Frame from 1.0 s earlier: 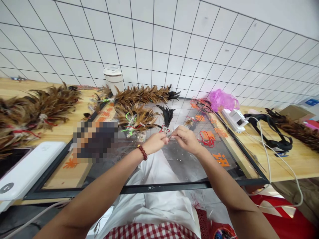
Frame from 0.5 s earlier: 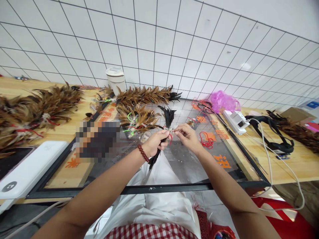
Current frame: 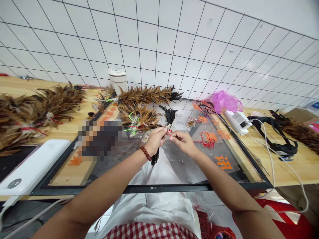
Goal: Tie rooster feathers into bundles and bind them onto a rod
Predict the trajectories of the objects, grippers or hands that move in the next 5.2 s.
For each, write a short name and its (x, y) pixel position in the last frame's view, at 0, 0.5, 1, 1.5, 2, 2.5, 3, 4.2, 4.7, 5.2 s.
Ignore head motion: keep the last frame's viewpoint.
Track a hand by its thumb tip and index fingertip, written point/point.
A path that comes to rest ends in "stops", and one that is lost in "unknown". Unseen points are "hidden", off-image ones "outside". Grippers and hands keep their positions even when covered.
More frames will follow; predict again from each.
black feather bundle: (158, 150) (159, 148) (160, 144) (160, 146) (160, 146) (163, 139) (158, 144) (161, 142) (159, 146) (160, 145)
left hand: (169, 128)/(168, 134) (170, 130)/(171, 137) (172, 129)/(171, 138) (173, 128)/(172, 135) (172, 132)/(172, 130) (172, 136)/(174, 134) (167, 129)/(167, 133) (168, 134)/(170, 136) (172, 133)/(171, 136) (171, 137)/(173, 137)
right hand: (169, 138)/(170, 141) (177, 132)/(178, 134) (177, 132)/(178, 134) (176, 131)/(178, 134) (174, 131)/(176, 135) (175, 132)/(176, 134) (171, 135)/(173, 138) (173, 136)/(169, 135) (174, 137)/(171, 137) (175, 138)/(173, 139)

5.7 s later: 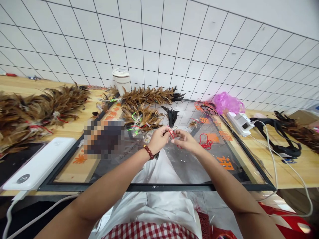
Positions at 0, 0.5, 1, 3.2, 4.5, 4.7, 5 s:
black feather bundle: (161, 146) (161, 143) (163, 147) (164, 153) (177, 146) (174, 148) (173, 146)
red string: (172, 134) (205, 126) (202, 128) stops
left hand: (172, 133)/(172, 133) (173, 131)/(171, 130) (178, 134)/(174, 131) (171, 134)/(166, 138) (189, 128)/(185, 134) (187, 129)/(182, 135) (185, 128)/(180, 133)
right hand: (172, 140)/(172, 136) (208, 118)/(208, 120) (181, 128)/(175, 129) (115, 101)/(115, 104) (187, 130)/(185, 131) (188, 131)/(184, 130) (190, 131)/(187, 130)

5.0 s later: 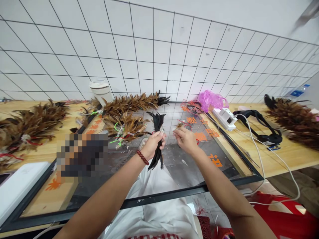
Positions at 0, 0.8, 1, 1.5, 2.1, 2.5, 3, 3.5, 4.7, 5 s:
black feather bundle: (158, 153) (161, 153) (161, 152) (153, 148) (157, 153) (158, 156) (158, 159) (160, 157) (150, 149) (150, 150)
left hand: (167, 132)/(164, 138) (172, 136)/(170, 142) (176, 140)/(173, 146) (157, 127)/(156, 133) (168, 134)/(165, 141) (173, 139)/(170, 145) (175, 141)/(172, 147) (173, 138)/(170, 144) (167, 142)/(166, 147) (172, 146)/(169, 151)
right hand: (176, 133)/(173, 132) (173, 135)/(171, 123) (172, 138)/(171, 123) (174, 140)/(173, 123) (173, 138)/(169, 128) (172, 136)/(168, 133) (171, 137)/(168, 140) (172, 134)/(170, 132) (171, 143)/(170, 145) (171, 140)/(171, 143)

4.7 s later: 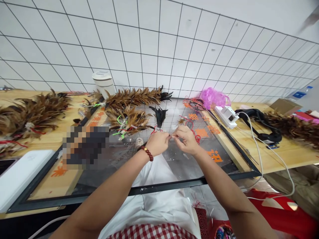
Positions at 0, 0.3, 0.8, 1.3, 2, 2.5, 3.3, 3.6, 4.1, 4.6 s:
black feather bundle: (152, 143) (152, 143) (156, 144) (159, 143) (155, 124) (158, 126) (159, 125) (158, 125) (158, 125) (155, 129)
left hand: (169, 137)/(168, 142) (174, 140)/(171, 146) (165, 129)/(168, 135) (171, 127)/(170, 133) (170, 136)/(173, 138) (170, 137)/(170, 142) (171, 139)/(171, 143) (171, 136)/(170, 139) (167, 136)/(168, 137) (166, 135)/(170, 134)
right hand: (173, 137)/(172, 139) (173, 135)/(174, 138) (167, 136)/(166, 132) (171, 132)/(172, 136) (175, 128)/(176, 132) (171, 132)/(172, 134) (171, 136)/(172, 138) (172, 138)/(173, 139) (172, 134)/(167, 132) (170, 133)/(168, 132)

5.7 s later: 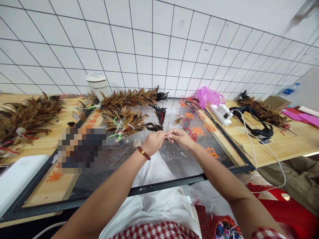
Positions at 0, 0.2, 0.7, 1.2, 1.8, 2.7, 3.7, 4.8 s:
black feather bundle: (155, 128) (156, 127) (161, 121) (162, 124) (164, 124) (164, 126) (163, 127) (161, 126)
left hand: (164, 136)/(166, 137) (164, 135)/(166, 137) (159, 135)/(165, 134) (165, 132)/(161, 132) (167, 136)/(165, 137) (167, 135)/(165, 136) (166, 137)/(163, 137) (165, 138)/(161, 134)

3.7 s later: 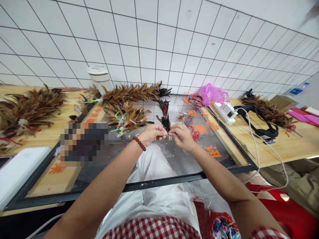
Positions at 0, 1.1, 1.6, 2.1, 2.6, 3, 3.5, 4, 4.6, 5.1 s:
black feather bundle: (165, 123) (164, 122) (170, 123) (172, 122) (172, 123) (173, 123) (175, 115) (150, 108) (152, 109) (160, 108)
left hand: (169, 134)/(165, 133) (168, 134)/(163, 130) (167, 133)/(166, 132) (166, 133)/(169, 133) (166, 133)/(168, 131) (163, 139)/(168, 133) (169, 129)/(168, 130) (159, 122)/(157, 122) (159, 121)/(158, 124) (160, 120)/(160, 124)
right hand: (171, 133)/(169, 134) (170, 135)/(169, 136) (170, 131)/(166, 130) (168, 132)/(168, 134) (169, 133)/(169, 134) (171, 132)/(170, 133) (171, 133)/(167, 131) (170, 133)/(169, 133) (170, 120)/(172, 120) (162, 121)/(164, 124)

